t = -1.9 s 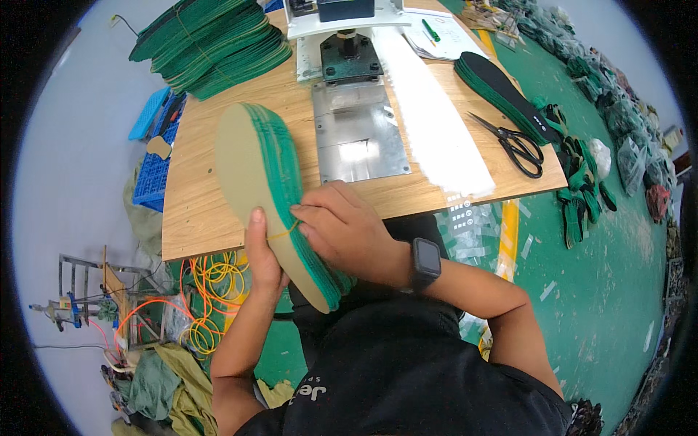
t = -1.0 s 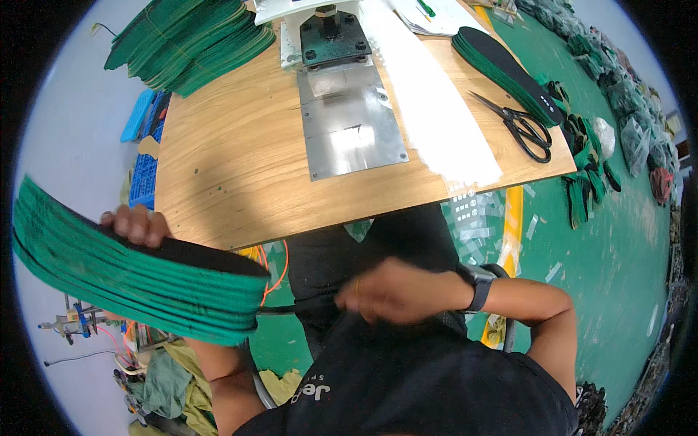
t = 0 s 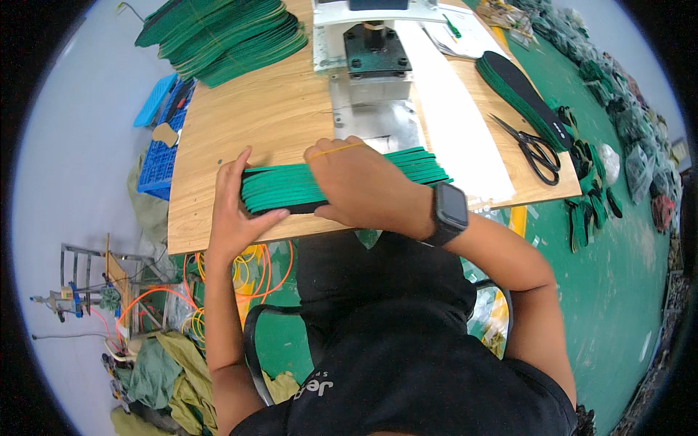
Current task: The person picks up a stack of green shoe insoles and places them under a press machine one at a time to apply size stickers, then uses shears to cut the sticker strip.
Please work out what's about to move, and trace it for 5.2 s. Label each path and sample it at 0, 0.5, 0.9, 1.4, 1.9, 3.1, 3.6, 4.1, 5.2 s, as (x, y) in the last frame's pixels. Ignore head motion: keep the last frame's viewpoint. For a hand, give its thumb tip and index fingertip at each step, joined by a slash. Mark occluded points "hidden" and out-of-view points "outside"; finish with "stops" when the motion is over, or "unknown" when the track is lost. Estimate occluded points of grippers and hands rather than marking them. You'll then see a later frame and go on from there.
stack of green and black insoles: (316, 183) (326, 176) (328, 185) (324, 188) (328, 183) (317, 136) (317, 129) stops
clear sticker strip: (475, 206) (475, 206) (475, 206) (475, 206) (475, 206) (475, 206) (475, 206) (475, 206) (354, 219)
yellow rubber band: (334, 149) (414, 144) (425, 146) (422, 157) (438, 132) (431, 110) (429, 106) hidden hidden
left hand: (284, 214)/(253, 155) (289, 207)/(261, 159) (279, 217)/(254, 170) (274, 216)/(248, 172) (222, 166)/(244, 155) (268, 181)/(234, 118) (267, 167)/(237, 106) (215, 172)/(192, 145) (350, 202)/(353, 186)
right hand: (326, 211)/(324, 171) (385, 193)/(383, 144) (390, 202)/(391, 146) (389, 198)/(391, 145) (406, 145)/(411, 134) (386, 142)/(398, 108) (387, 132)/(399, 110) (447, 88)/(456, 73) (386, 290)/(390, 271)

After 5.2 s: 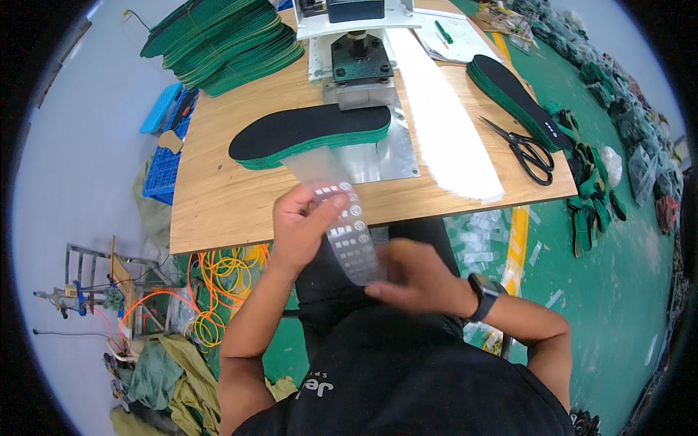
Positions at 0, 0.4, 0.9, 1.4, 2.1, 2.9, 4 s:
clear sticker strip: (341, 218) (332, 208) (344, 181) (368, 180) (381, 183) (385, 190) (398, 184)
left hand: (336, 201)/(340, 187) (311, 174)/(323, 175) (317, 149)/(321, 134) (325, 144)/(313, 99) (327, 140)/(316, 105) (324, 142)/(317, 104) (293, 119)/(291, 119)
right hand: (372, 288)/(377, 270) (333, 217)/(334, 230) (336, 152)/(334, 171) (361, 135)/(357, 149) (368, 127)/(364, 143) (370, 123)/(367, 141) (391, 123)/(387, 130)

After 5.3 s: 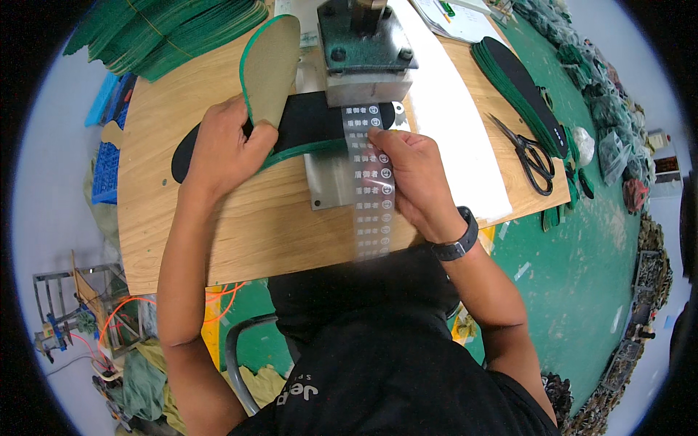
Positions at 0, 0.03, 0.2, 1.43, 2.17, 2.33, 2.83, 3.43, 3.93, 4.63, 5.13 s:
stack of green and black insoles: (289, 125) (289, 127) (293, 127) (284, 122) (293, 116) (294, 114) (273, 124) (279, 124) (297, 110) (269, 124) (276, 122)
left hand: (262, 123)/(257, 120) (262, 123)/(257, 119) (278, 126)/(271, 112) (255, 105)/(257, 99) (305, 148)/(290, 92) (303, 146)/(288, 94) (243, 105)/(250, 104) (251, 110)/(255, 102) (300, 146)/(288, 75) (246, 112)/(251, 100) (254, 117)/(261, 87)
right hand: (375, 130)/(367, 148) (375, 129)/(366, 148) (374, 129)/(365, 149) (374, 132)/(369, 150) (394, 122)/(381, 146) (387, 128)/(377, 148) (382, 133)/(378, 148) (380, 136)/(376, 158) (385, 129)/(378, 158) (372, 135)/(370, 161) (371, 138)/(371, 166)

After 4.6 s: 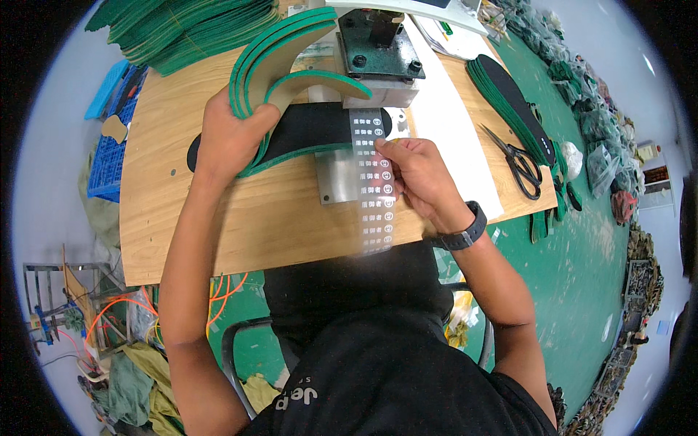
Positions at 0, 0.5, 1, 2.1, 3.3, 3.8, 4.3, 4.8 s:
stack of green and black insoles: (286, 122) (293, 121) (308, 110) (306, 112) (286, 120) (309, 118) (287, 116) (286, 122)
left hand: (267, 108)/(270, 98) (274, 114)/(281, 87) (291, 120)/(296, 78) (307, 139)/(301, 76) (265, 107)/(270, 82) (306, 147)/(303, 74) (279, 111)/(280, 77) (272, 110)/(272, 81)

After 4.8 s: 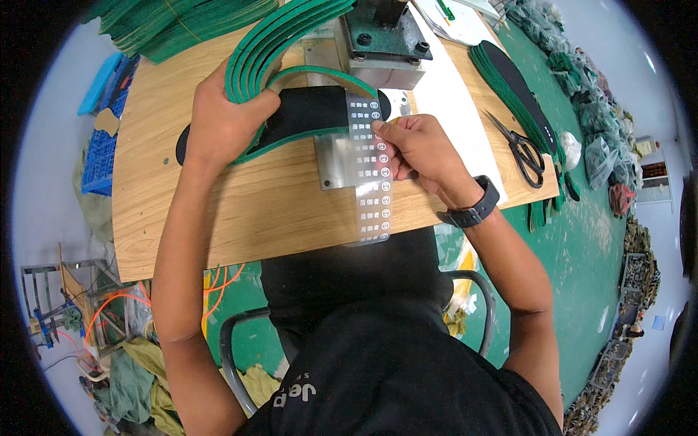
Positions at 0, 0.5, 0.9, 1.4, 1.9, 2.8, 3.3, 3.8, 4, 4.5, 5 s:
stack of green and black insoles: (286, 104) (312, 104) (307, 95) (279, 105) (281, 104) (301, 97) (276, 107) (277, 105) (276, 107) (283, 93) (299, 100)
clear sticker strip: (371, 169) (372, 177) (391, 179) (368, 169) (369, 172) (392, 181) (368, 171) (369, 170) (368, 171) (367, 180) (388, 185)
left hand: (270, 92)/(271, 62) (302, 130)/(301, 60) (298, 121)/(297, 60) (265, 90)/(260, 73) (269, 95)/(261, 78) (293, 126)/(286, 66) (257, 95)/(248, 84) (258, 97)/(248, 88) (258, 97)/(247, 86) (283, 119)/(264, 66) (289, 134)/(282, 55)
right hand: (378, 125)/(380, 147) (379, 122)/(380, 148) (409, 126)/(400, 143) (375, 127)/(379, 150) (375, 126)/(380, 151) (418, 127)/(413, 142) (377, 129)/(381, 151) (374, 127)/(379, 148) (373, 126)/(380, 148) (372, 127)/(381, 153) (411, 128)/(409, 148)

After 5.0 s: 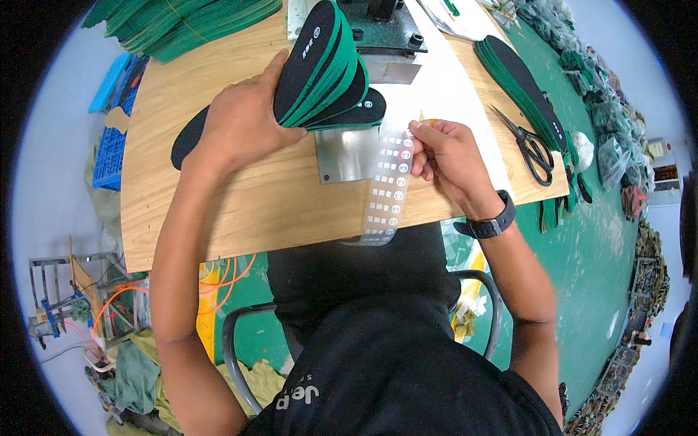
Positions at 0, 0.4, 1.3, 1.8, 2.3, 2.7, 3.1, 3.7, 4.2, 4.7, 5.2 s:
stack of green and black insoles: (300, 96) (280, 95) (263, 106) (263, 108) (265, 109) (266, 111) (266, 104) (251, 105) (260, 137) (215, 143) (203, 152)
clear sticker strip: (389, 180) (384, 172) (369, 168) (361, 167) (362, 168) (362, 169) (362, 175) (392, 169) (448, 163) stops
stack of black insoles with white logo: (519, 89) (519, 89) (519, 89) (519, 89) (519, 89) (519, 89) (519, 89) (519, 89) (519, 89) (519, 93) (584, 101)
left hand: (290, 129)/(282, 52) (271, 112)/(264, 46) (249, 98)/(242, 71) (248, 101)/(241, 77) (250, 103)/(245, 77) (252, 103)/(246, 80) (256, 103)/(251, 72) (244, 124)/(236, 78) (241, 156)/(235, 110) (213, 165)/(185, 120) (164, 204)/(155, 147)
right hand: (413, 122)/(411, 143) (405, 117)/(401, 135) (379, 117)/(381, 139) (368, 121)/(374, 142) (367, 121)/(374, 142) (368, 121)/(375, 143) (368, 125)/(375, 146) (402, 113)/(402, 126) (538, 57)/(544, 68) (522, 98)/(528, 74) (591, 107)/(579, 98)

